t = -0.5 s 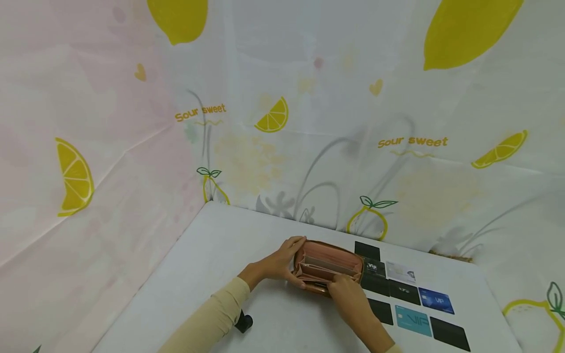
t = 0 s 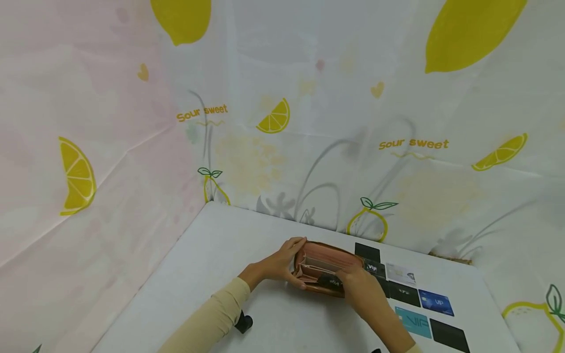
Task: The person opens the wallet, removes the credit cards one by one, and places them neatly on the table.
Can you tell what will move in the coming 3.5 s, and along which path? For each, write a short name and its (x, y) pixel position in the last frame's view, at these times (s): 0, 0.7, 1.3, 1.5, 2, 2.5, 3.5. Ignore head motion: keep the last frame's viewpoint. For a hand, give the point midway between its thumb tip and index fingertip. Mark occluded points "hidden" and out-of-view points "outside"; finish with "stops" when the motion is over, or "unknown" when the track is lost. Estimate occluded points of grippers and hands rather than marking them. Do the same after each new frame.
black VIP card: (331, 281) (350, 266) (387, 256) (389, 257) (395, 256) (393, 254) (391, 259)
right hand: (339, 283) (359, 263) (392, 255) (394, 256) (399, 253) (396, 252) (390, 263)

